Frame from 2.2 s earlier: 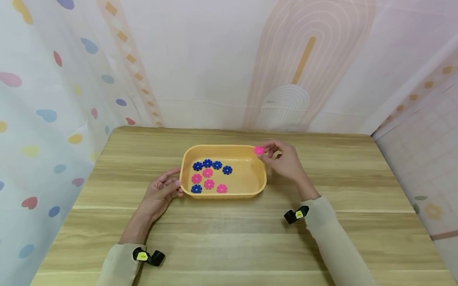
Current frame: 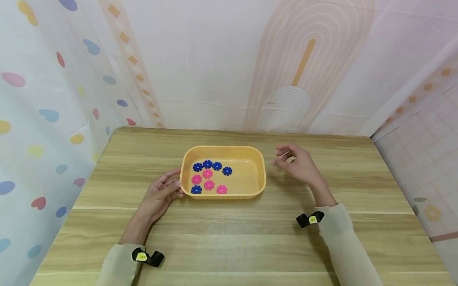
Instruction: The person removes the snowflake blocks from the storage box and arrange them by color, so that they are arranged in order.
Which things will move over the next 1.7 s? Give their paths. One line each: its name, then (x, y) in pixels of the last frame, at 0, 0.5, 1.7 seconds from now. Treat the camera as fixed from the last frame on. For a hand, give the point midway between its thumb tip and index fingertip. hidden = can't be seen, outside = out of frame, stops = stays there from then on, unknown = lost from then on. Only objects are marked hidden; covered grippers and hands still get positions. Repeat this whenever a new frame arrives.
right hand: (263, 155) (242, 159) (210, 183)

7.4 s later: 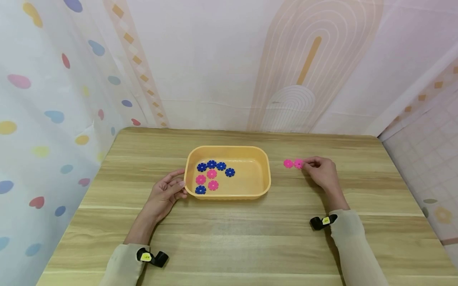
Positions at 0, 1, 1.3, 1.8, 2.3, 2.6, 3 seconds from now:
right hand: (292, 163) (292, 161) (287, 159) (271, 157) (251, 158) (238, 161) (224, 166)

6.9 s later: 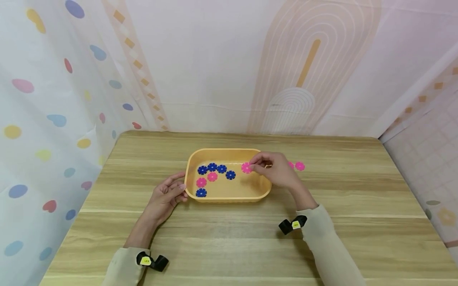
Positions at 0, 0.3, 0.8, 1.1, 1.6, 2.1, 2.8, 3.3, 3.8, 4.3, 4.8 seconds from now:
pink snowflake block: hidden (258, 164) (276, 161) (285, 160) (299, 161) (309, 164) (311, 167) stops

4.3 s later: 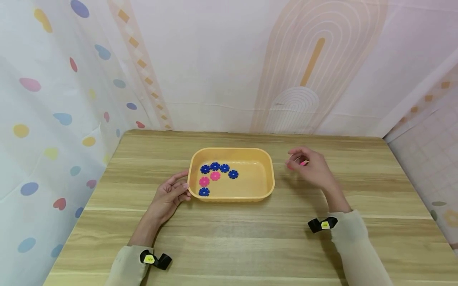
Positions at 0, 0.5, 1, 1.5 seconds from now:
right hand: (277, 157) (261, 158) (241, 160) (225, 164)

